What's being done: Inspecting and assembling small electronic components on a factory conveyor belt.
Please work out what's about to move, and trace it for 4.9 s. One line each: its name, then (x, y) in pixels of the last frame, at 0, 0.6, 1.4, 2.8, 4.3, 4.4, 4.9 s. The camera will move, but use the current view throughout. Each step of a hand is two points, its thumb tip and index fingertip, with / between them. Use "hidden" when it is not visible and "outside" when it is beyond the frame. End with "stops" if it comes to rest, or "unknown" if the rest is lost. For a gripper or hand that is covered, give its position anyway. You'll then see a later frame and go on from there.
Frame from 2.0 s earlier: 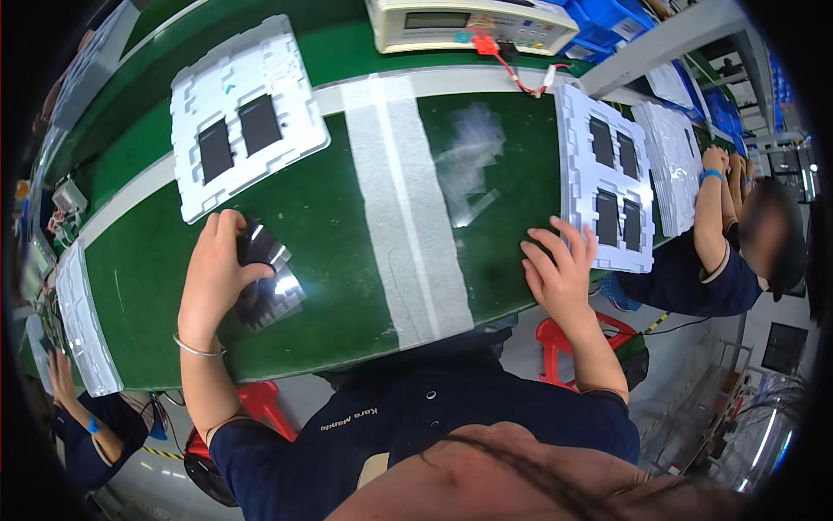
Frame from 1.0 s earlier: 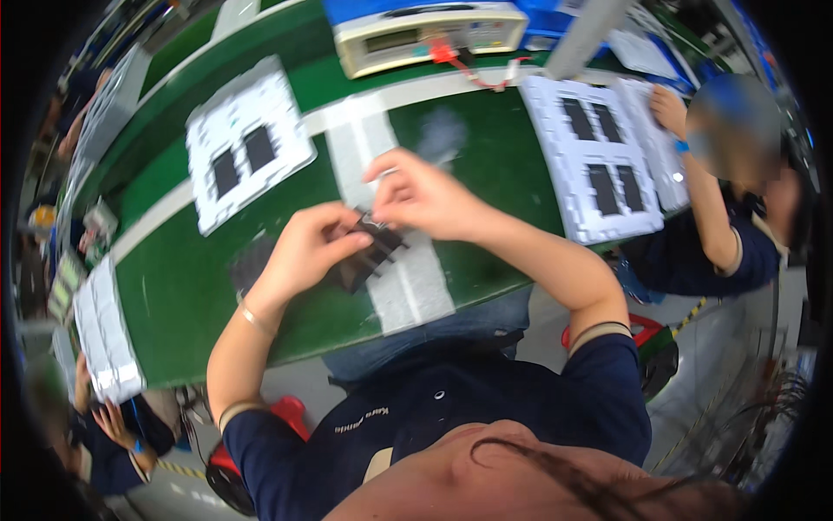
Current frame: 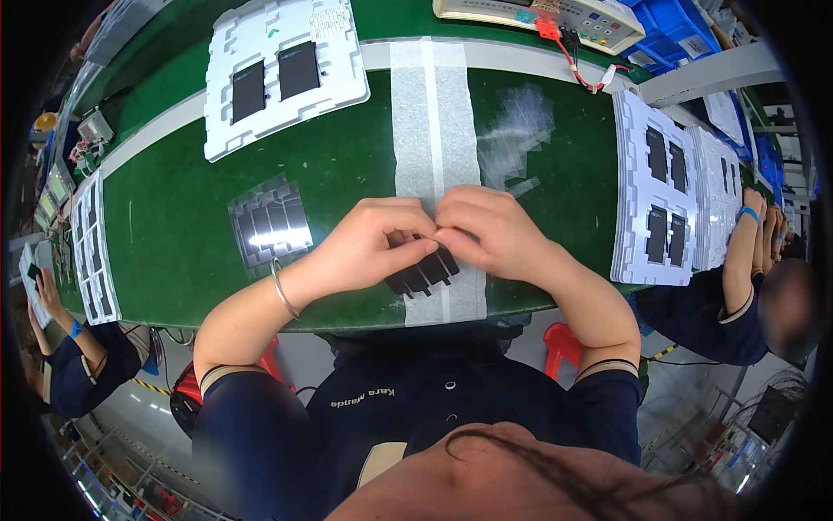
clear sheet with black adhesive strips: (419, 264) (401, 219) (388, 203) stops
flat black battery: (298, 69) (298, 69) (296, 63) (428, 223) (418, 232) (417, 232) (421, 221)
left hand: (430, 246)/(428, 241) (409, 205)/(411, 180) (287, 33)/(282, 47) (426, 238)/(434, 259) (416, 233)/(410, 257) (414, 233)/(410, 257) (403, 216)/(428, 241)
right hand: (440, 237)/(449, 227) (527, 112)/(535, 105) (495, 141)/(499, 126) (437, 217)/(425, 176) (441, 203)/(468, 203) (440, 205)/(466, 202) (509, 191)/(431, 147)

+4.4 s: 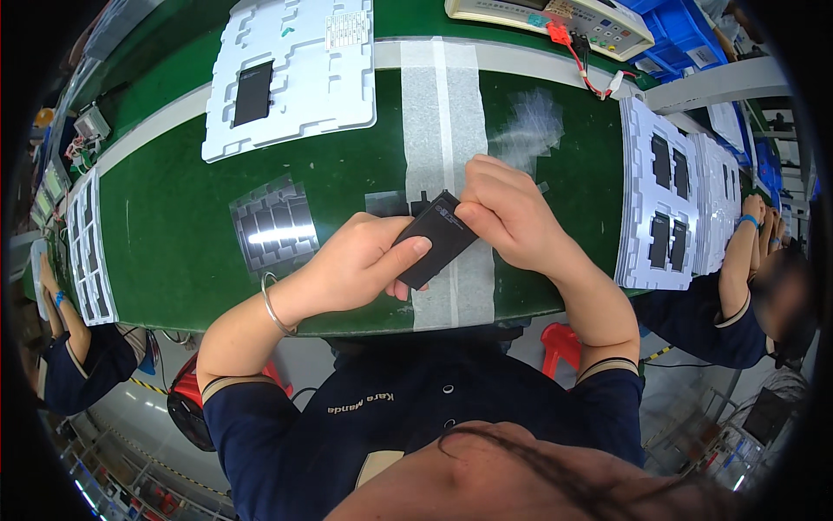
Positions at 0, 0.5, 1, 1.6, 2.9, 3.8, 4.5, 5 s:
flat black battery: (433, 240) (440, 230) (449, 257) (441, 228) (429, 227) (434, 230) (432, 220) (435, 221)
left hand: (427, 239)/(422, 262) (418, 222)/(441, 247) (429, 250)/(456, 268) (438, 236)/(465, 235) (426, 227)/(419, 241) (428, 238)/(409, 239) (430, 237)/(452, 234) (428, 232)/(451, 228)
right hand: (454, 211)/(479, 208) (530, 203)/(448, 153) (518, 229)/(426, 159) (453, 215)/(446, 165) (456, 195)/(463, 193) (455, 206)/(480, 212) (457, 219)/(456, 156) (469, 214)/(459, 166)

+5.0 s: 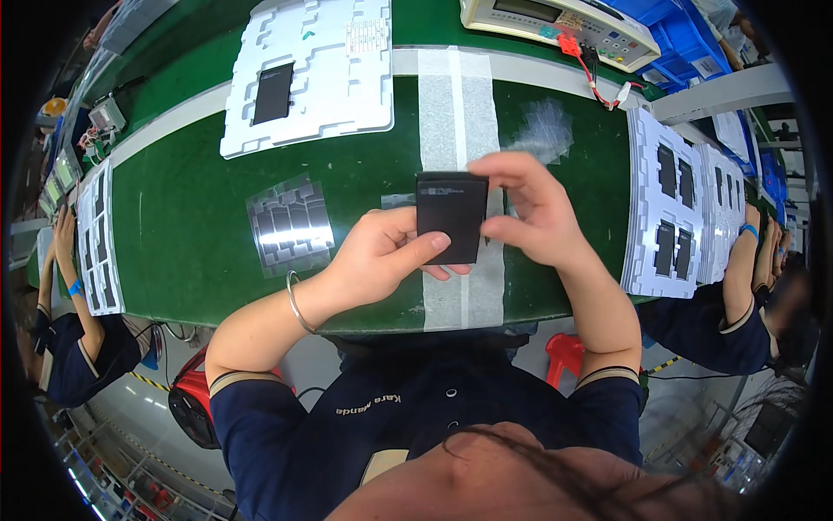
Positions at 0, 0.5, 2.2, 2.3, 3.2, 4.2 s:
clear sheet with black adhesive strips: (401, 202) hidden (430, 217) stops
flat black battery: (450, 219) (444, 205) (506, 230) (507, 230) (505, 226) (502, 225)
left hand: (441, 233)/(462, 230) (432, 217)/(455, 218) (418, 286)/(440, 248) stops
right hand: (480, 216)/(472, 170) (465, 234)/(446, 213) (523, 259)/(506, 223) (524, 258)/(507, 222) (521, 255)/(504, 223) (516, 253)/(505, 223)

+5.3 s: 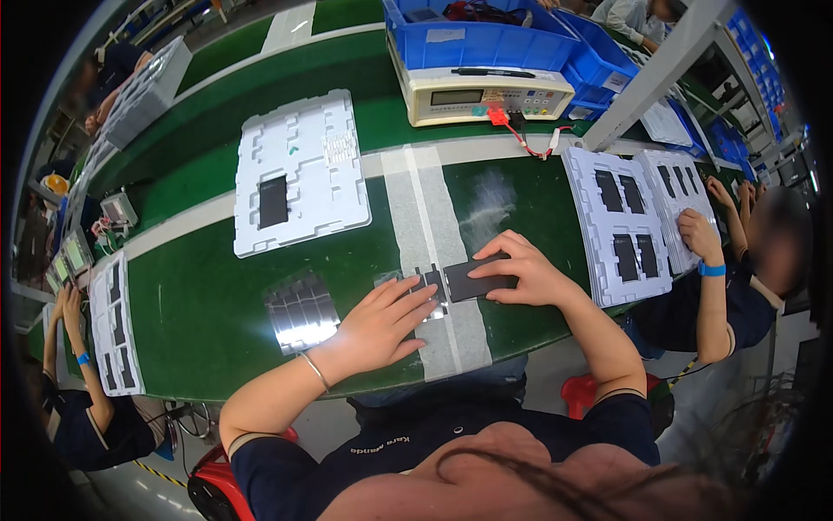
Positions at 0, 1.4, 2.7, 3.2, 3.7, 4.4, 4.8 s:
narrow black adhesive strip: (437, 287) (445, 299) stops

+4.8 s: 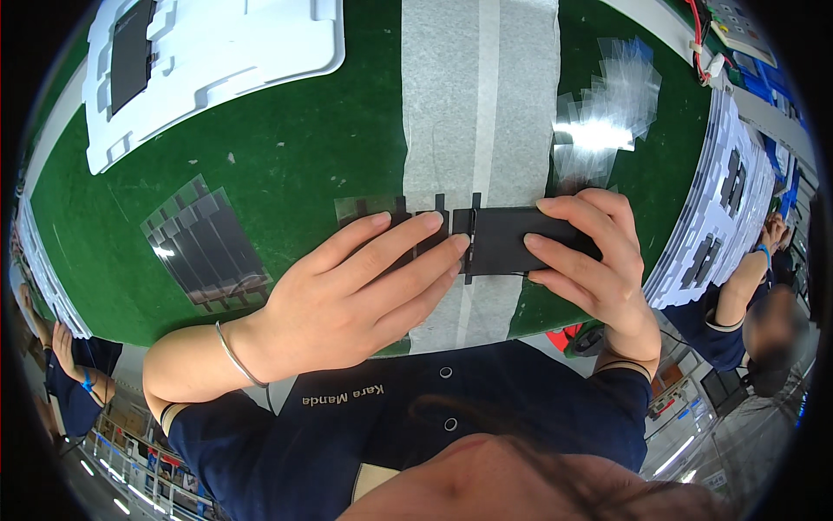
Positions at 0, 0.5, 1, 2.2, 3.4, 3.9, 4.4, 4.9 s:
clear sheet with black adhesive strips: (411, 233) (411, 232) (412, 229) (394, 296) (535, 219) (544, 234) stops
flat black battery: (527, 241) (526, 239) (521, 230) (410, 323) (434, 334) (445, 337) (448, 339) (440, 352)
narrow black adhesive strip: (469, 240) (469, 238) (462, 228) (394, 305) (443, 326) (450, 326) (450, 336) (442, 349)
left hand: (402, 314)/(439, 267) (402, 313)/(439, 266) (408, 305)/(447, 265) (394, 316)/(405, 289) (438, 335)/(450, 324) (445, 332)/(433, 330) (434, 340)/(428, 337) (428, 345)/(427, 341)
right hand: (543, 276)/(537, 236) (542, 277)/(533, 243) (534, 262)/(527, 238) (437, 329)/(446, 307) (536, 235)/(554, 242) (454, 354)/(457, 328) (449, 345)/(454, 339) (451, 363)/(453, 353)

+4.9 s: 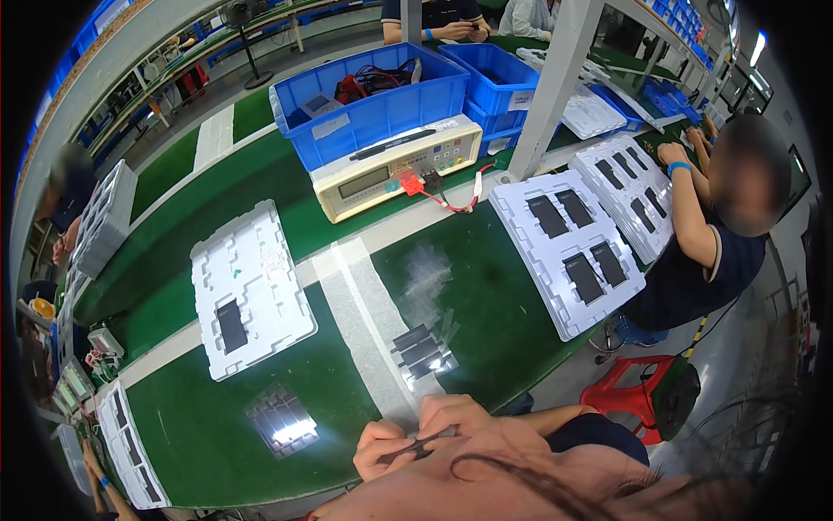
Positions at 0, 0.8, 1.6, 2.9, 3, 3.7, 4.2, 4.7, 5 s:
flat black battery: (419, 445) (420, 449) (409, 432) (447, 421) (438, 423) (444, 432) (443, 436) (442, 429) (441, 424)
narrow black adhesive strip: (419, 443) (420, 447) (406, 427) (443, 409) (435, 410) (439, 422) (438, 426) (443, 424) (442, 419)
left hand: (417, 451)/(408, 441) (418, 453)/(411, 446) (404, 438)/(395, 433) (415, 431)/(416, 428) (413, 431)/(413, 429) (412, 439)/(414, 438) stops
right hand: (426, 447)/(420, 437) (422, 457)/(415, 445) (415, 443)/(415, 429) (441, 425)/(445, 414) (435, 427)/(440, 413) (438, 440)/(449, 423) (437, 442)/(446, 424) (438, 440)/(443, 424) (435, 437)/(439, 422)

